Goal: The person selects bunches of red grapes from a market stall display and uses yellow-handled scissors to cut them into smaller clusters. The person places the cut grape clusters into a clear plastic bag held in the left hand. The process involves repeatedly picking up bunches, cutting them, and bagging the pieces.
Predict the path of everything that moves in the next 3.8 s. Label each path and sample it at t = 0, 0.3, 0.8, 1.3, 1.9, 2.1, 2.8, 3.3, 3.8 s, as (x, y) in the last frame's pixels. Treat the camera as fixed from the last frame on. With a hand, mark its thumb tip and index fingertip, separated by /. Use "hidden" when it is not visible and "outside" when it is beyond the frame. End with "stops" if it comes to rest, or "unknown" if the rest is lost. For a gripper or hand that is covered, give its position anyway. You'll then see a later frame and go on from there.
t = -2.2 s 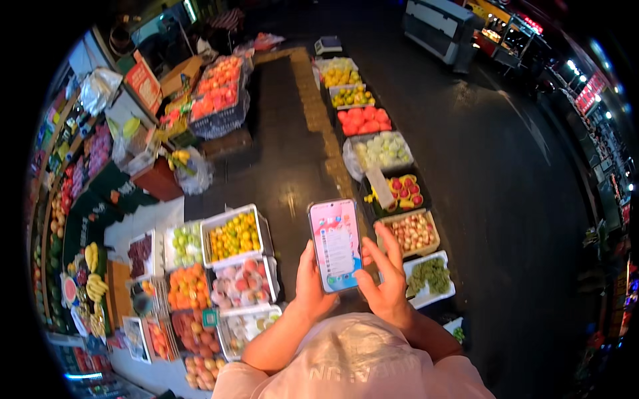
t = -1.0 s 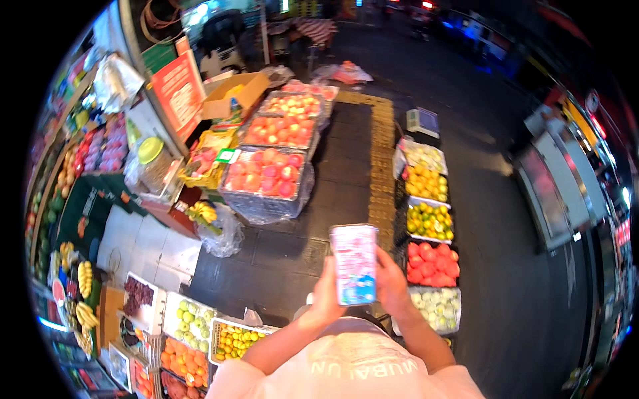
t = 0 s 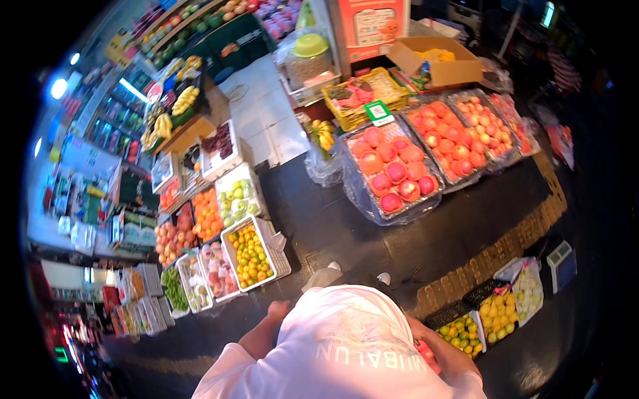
smartphone: (413, 301) (402, 279) (384, 243) (264, 211) hidden hidden hidden hidden hidden
clear plastic bag: hidden hidden hidden hidden hidden hidden outside outside (202, 50)
left hand: (288, 305)/(286, 307) (300, 288)/(301, 291) (278, 251)/(281, 259) (264, 212)/(267, 217) (248, 195)/(250, 199) (239, 185)/(240, 190) (217, 152)/(219, 154) (225, 143)/(225, 145) (213, 61)/(219, 58)
right hand: (395, 330)/(396, 318) (395, 308)/(394, 300) (378, 254)/(385, 255) (368, 156)/(372, 158) (279, 12)/(283, 12) outside outside (253, 1)/outside (204, 44)/(203, 45)

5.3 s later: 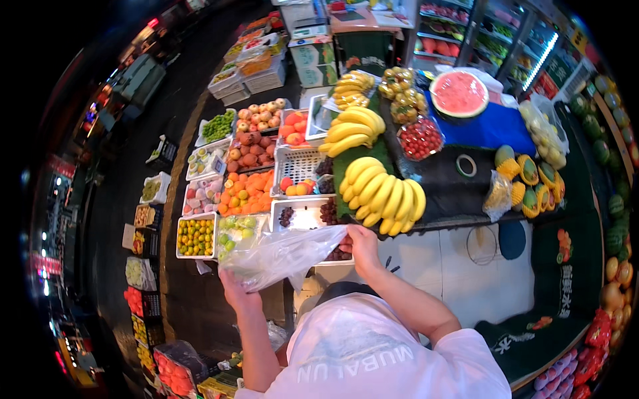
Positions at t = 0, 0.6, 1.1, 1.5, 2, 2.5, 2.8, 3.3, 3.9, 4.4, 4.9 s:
clear plastic bag: (285, 254) (257, 264) (171, 247) (273, 301) (288, 282) (285, 290) (283, 292) (273, 294) (267, 308) (274, 307) (263, 290)
large bunch of red grapes: (330, 211) (330, 211) (330, 211) (330, 211) (330, 211) (330, 211) (330, 211) (330, 211) (330, 211) (333, 214) (294, 198)
left hand: (229, 268)/(236, 266) (236, 277)/(232, 280) (195, 287)/(191, 287) (259, 319)/(263, 318) (265, 295)/(270, 296) (273, 309)/(283, 311) (276, 311)/(282, 314) (277, 308)/(282, 311) (282, 314)/(287, 316) (282, 318)/(288, 320) (268, 300)/(276, 302)
right hand: (346, 228)/(343, 226) (280, 232)/(280, 227) (196, 262)/(186, 259) (291, 288)/(298, 290) (337, 213)/(339, 220) (341, 212)/(339, 217) (340, 212)/(340, 217) (342, 244)/(345, 244) (337, 211)/(343, 220) (337, 208)/(343, 214) (307, 194)/(312, 198)

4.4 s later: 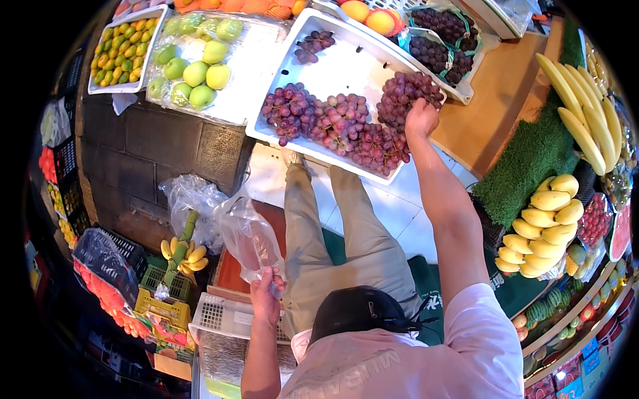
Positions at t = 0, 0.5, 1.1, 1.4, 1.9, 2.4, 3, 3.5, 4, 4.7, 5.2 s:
clear plastic bag: (250, 237) (246, 238) hidden hidden hidden hidden hidden hidden outside outside hidden
large bunch of red grapes: (407, 99) (462, 113) hidden hidden hidden hidden hidden hidden hidden hidden hidden
right hand: (422, 98)/(419, 107) (495, 138)/(486, 142) unknown

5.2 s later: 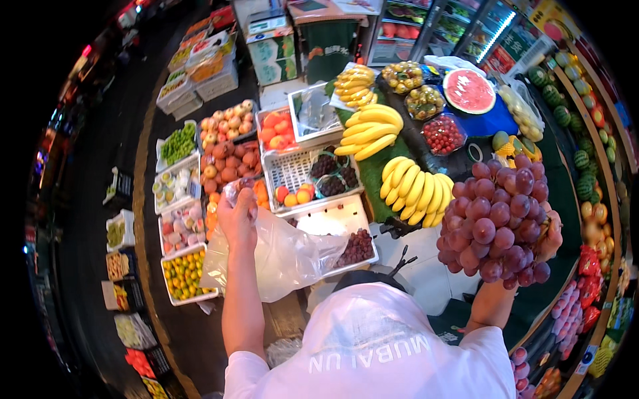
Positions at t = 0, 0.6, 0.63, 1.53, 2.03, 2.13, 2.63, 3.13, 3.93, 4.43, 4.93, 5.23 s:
clear plastic bag: (280, 254) (345, 93) (348, 93) (355, 81) (360, 74) (366, 121) (376, 314) hidden hidden (405, 283) (420, 267) (417, 264)
large bunch of red grapes: (496, 221) (529, 212) (530, 213) (527, 203) (532, 186) (522, 202) (450, 297) (480, 287) (466, 273) (465, 260) (484, 257) (485, 257)
left hand: (249, 185)/(248, 181) (355, 44)/(344, 47) (358, 43)/(346, 46) (356, 37)/(350, 41) (315, 101)/(331, 104) (378, 171)/(380, 154) (381, 271)/(386, 235) (447, 244)/(468, 230) (442, 244)/(460, 227) (442, 244)/(456, 231) (462, 232)/(481, 220) (449, 224)/(464, 213)
right hand: (555, 223)/(540, 213) (549, 216)/(544, 214) (550, 217)/(545, 216) (544, 213)/(541, 216) (555, 176)/(551, 186) (549, 186)/(544, 197) (474, 283)/(478, 273) (482, 285)/(492, 271) (458, 259)/(443, 252) (496, 259)/(496, 250) (516, 260)/(519, 240) (524, 255)/(528, 237)

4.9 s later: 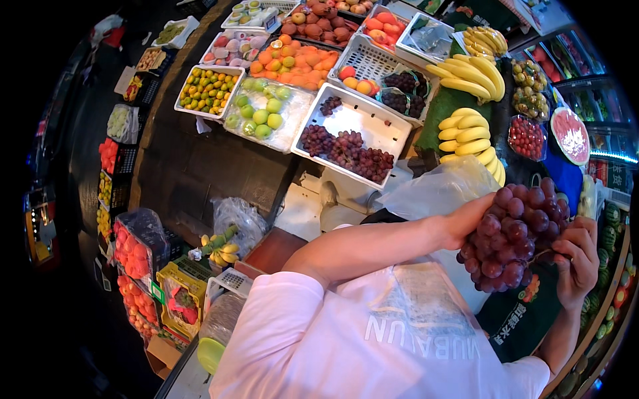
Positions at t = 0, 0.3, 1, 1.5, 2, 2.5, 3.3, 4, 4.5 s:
clear plastic bag: (439, 195) (433, 196) (441, 201) (442, 199) (441, 186) (421, 141) (304, 158) (313, 156) (373, 150)
large bunch of red grapes: (514, 236) (517, 234) (528, 203) (536, 211) (535, 211) (529, 206) (420, 167) (403, 155) (431, 174)
left hand: (508, 193)/(530, 201) (497, 179)/(512, 188) (453, 170)/(462, 166) (449, 175)/(452, 169) (442, 168)/(440, 160) (462, 163)/(461, 154) (408, 167)/(394, 173) (389, 166)/(373, 175) (419, 163)/(412, 159)
right hand: (551, 261)/(561, 247) (560, 264)/(568, 254) (575, 214)/(575, 208) (575, 219)/(576, 215) (568, 218)/(570, 211) (558, 208)/(560, 201) (427, 177)/(428, 168) (408, 181)/(413, 169) (500, 231)/(501, 224)

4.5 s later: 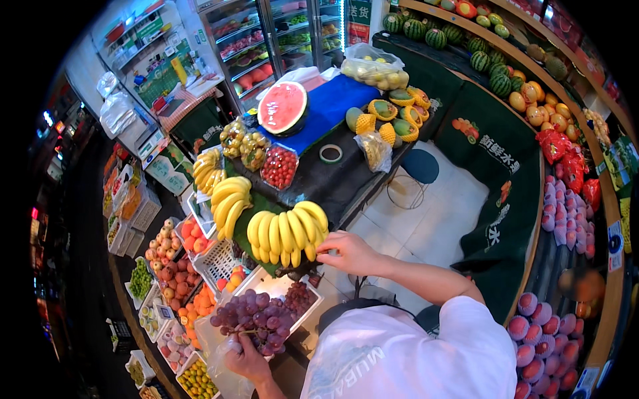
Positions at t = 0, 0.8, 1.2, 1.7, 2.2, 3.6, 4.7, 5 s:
clear plastic bag: (222, 359) hidden hidden hidden hidden (368, 398) (245, 353) (250, 344)
large bunch of red grapes: (255, 319) (265, 259) (264, 237) (290, 254) (316, 270) (327, 349) (240, 316) (244, 306)
yellow-handled scissors: hidden hidden (327, 75) (327, 75) (328, 86) (272, 175) (251, 311) (250, 300)
left hand: (239, 332)/(240, 331) (237, 271)/(237, 281) (269, 246)/(271, 275) (274, 209)/(276, 232) (317, 269)/(317, 288) (333, 356)/(334, 358) (246, 366)/(246, 365) (253, 362)/(252, 361)
right hand: (323, 258)/(321, 252) (376, 129)/(372, 130) (351, 78)/(347, 80) (323, 63)/(321, 64) (329, 86)/(329, 85) (278, 190)/(279, 186) (249, 313)/(251, 310) (249, 300)/(251, 297)

